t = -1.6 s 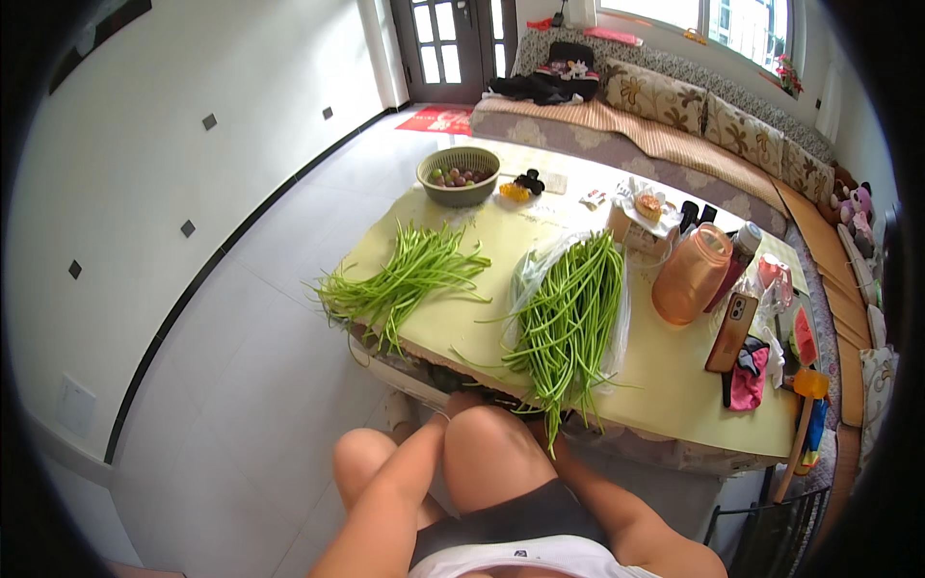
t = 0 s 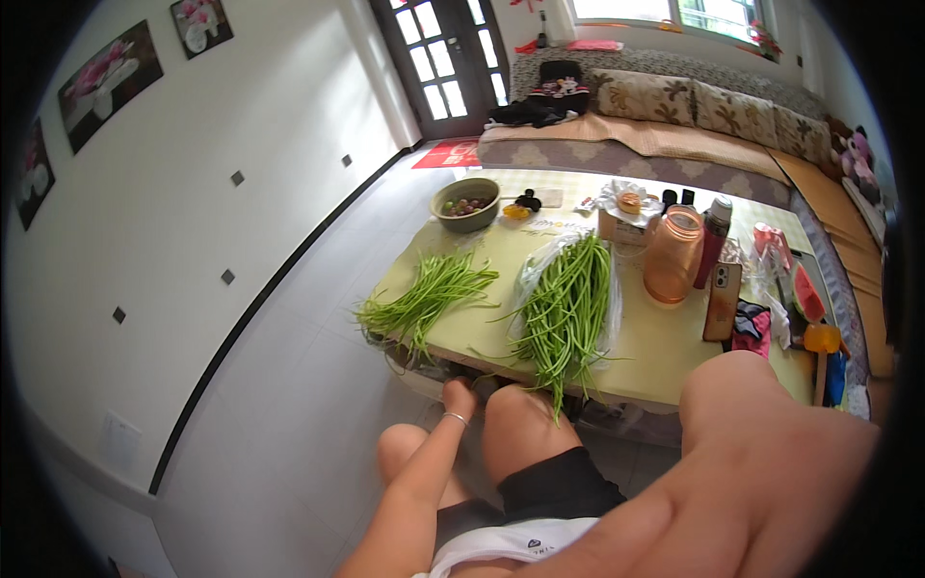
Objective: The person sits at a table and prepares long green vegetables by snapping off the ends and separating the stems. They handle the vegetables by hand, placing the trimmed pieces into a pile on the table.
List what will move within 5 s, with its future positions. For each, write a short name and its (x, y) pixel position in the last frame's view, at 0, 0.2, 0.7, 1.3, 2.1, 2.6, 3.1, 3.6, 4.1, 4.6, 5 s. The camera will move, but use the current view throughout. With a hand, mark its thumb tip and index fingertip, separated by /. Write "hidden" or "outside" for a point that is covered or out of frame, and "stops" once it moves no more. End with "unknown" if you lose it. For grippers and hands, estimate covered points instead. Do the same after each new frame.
round yellow-rimmed hand mirror: hidden (488, 383) (450, 386) (369, 358) (444, 362) (442, 353) (421, 326) (456, 386) hidden hidden hidden
left hand: (477, 387)/(471, 384) (464, 393)/(462, 390) (434, 391)/(427, 388) (351, 372)/(345, 370) (405, 377)/(390, 361) (405, 369)/(390, 354) (388, 345)/(376, 322) (448, 376)/(449, 379) (486, 390)/(480, 395) (287, 385)/(225, 306) (286, 367)/(219, 300)

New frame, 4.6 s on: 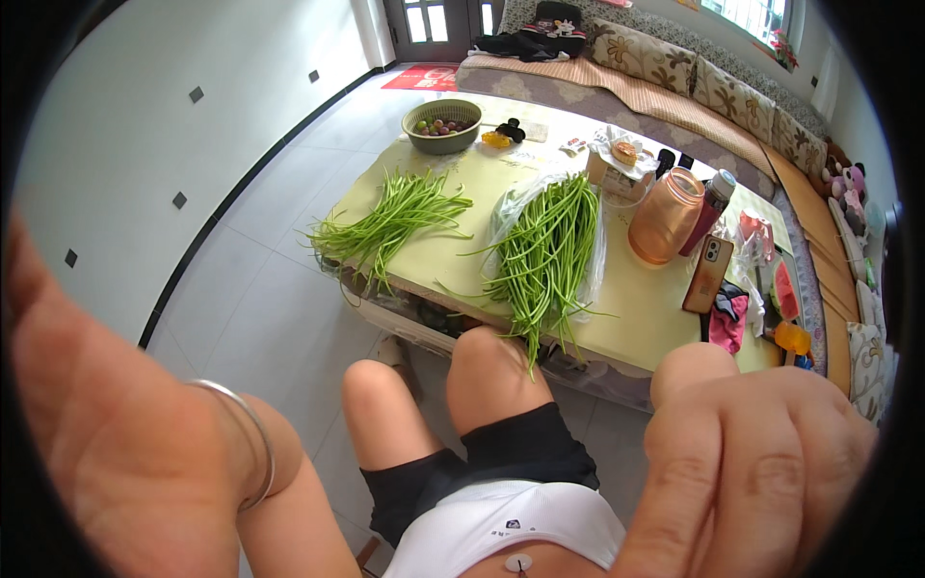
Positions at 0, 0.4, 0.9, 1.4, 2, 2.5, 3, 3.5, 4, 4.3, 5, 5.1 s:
left hand: (189, 439)/(78, 259) (186, 384)/(78, 245) (206, 353)/(97, 232) (199, 359)/(80, 235) (196, 392)/(63, 268) (209, 382)/(55, 238) (196, 399)/(26, 240) unknown
right hand: (724, 564)/outside (721, 441)/(656, 451) (536, 449)/(481, 450) unknown

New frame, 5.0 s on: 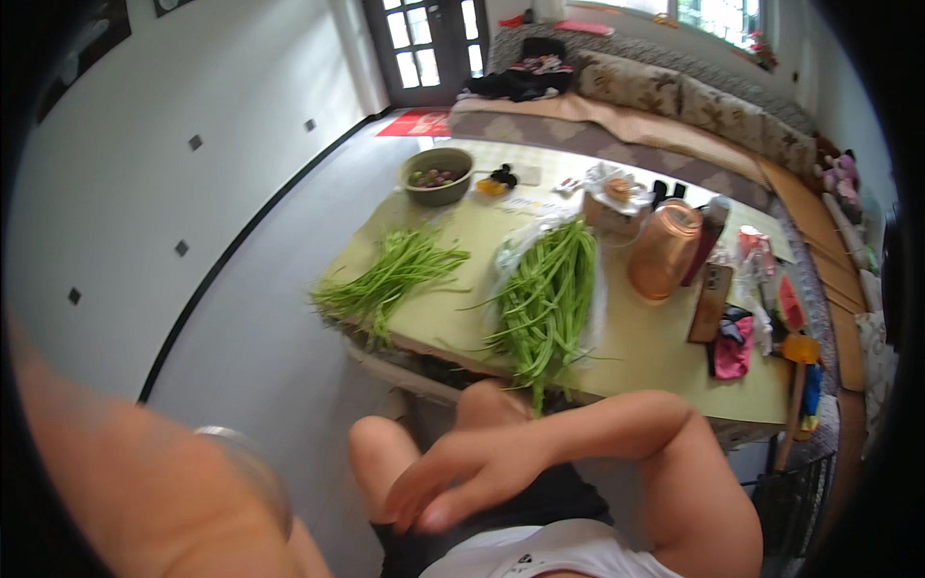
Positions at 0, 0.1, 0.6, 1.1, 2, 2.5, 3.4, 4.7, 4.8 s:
right hand: (432, 527)/(390, 510) (450, 456)/(423, 443) (492, 302)/(477, 312) (483, 321)/(468, 328) (519, 280)/(499, 285) stops

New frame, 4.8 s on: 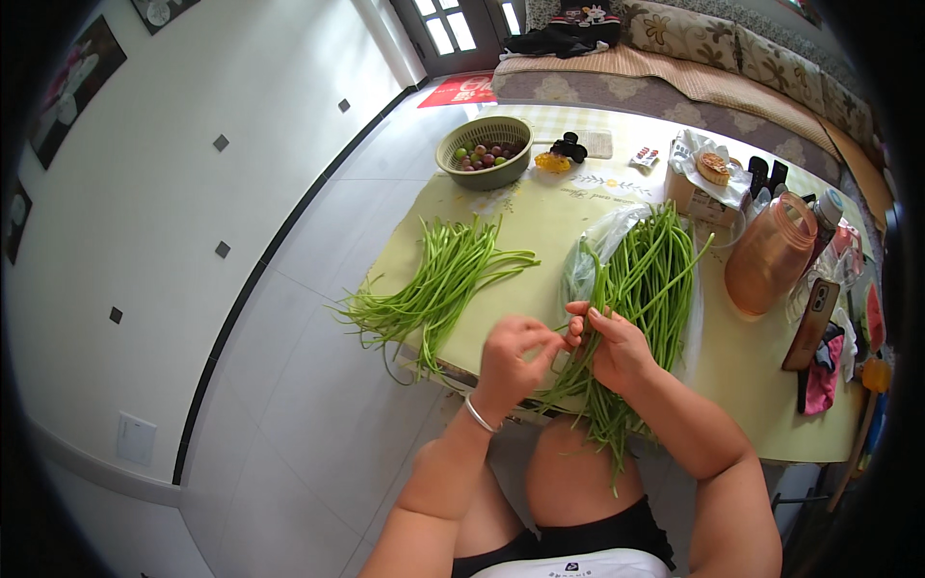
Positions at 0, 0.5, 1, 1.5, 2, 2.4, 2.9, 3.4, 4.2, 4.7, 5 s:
left hand: (550, 343)/(546, 331) (461, 298)/(456, 291) (482, 304)/(481, 299) (564, 360)/(561, 355) (473, 303)/(463, 278) (472, 299)/(471, 292) (479, 303)/(480, 298) (476, 303)/(479, 282) (548, 333)/(550, 319) (560, 343)/(561, 317) (558, 341)/(559, 313)

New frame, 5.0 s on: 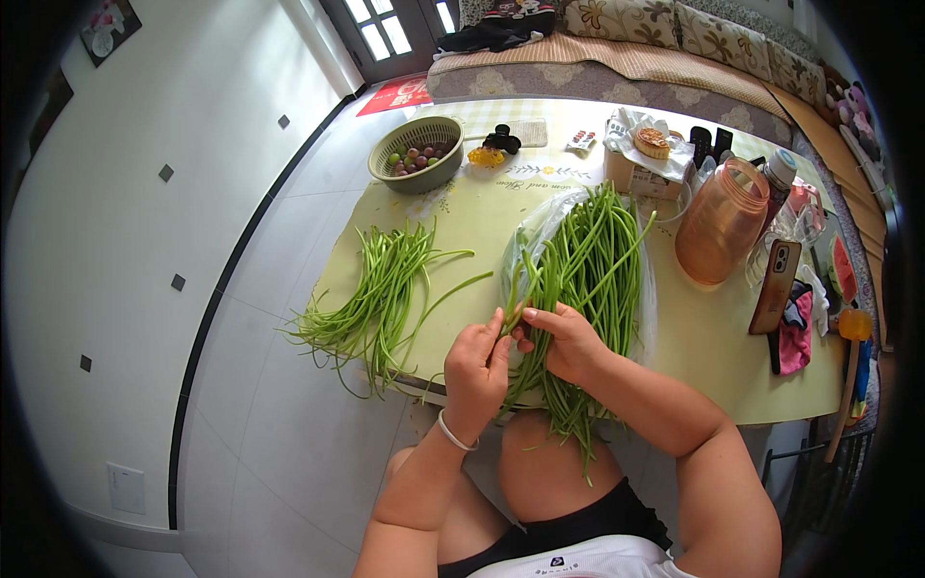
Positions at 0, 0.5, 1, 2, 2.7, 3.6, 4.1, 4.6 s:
left hand: (504, 338)/(501, 309) (521, 333)/(521, 310) (428, 313)/(420, 313) (490, 342)/(492, 338) (412, 307)/(402, 297) (403, 304)/(397, 298) (446, 321)/(439, 314) (500, 340)/(495, 340)

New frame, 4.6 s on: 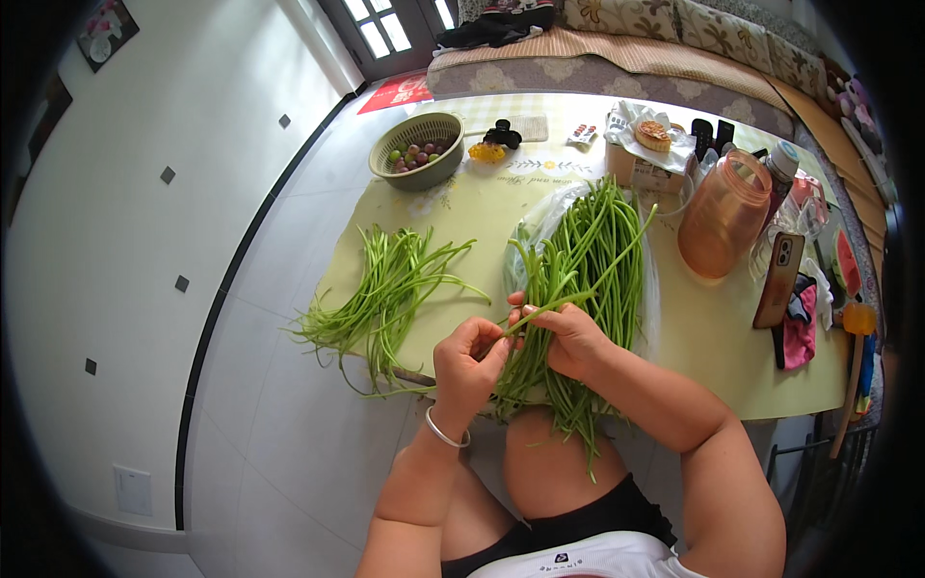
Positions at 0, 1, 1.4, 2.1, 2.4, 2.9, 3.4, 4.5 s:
left hand: (503, 336)/(499, 336) (484, 331)/(471, 327) (499, 326)/(489, 318) (504, 340)/(507, 317) (517, 343)/(515, 325) (431, 307)/(426, 302) (511, 329)/(502, 321) (452, 302)/(451, 299)
right hand: (529, 306)/(518, 306) (523, 316)/(512, 310) (510, 342)/(502, 331) (532, 308)/(513, 300) (532, 308)/(523, 298) (530, 308)/(523, 302) (528, 310)/(515, 305) (528, 313)/(516, 307)

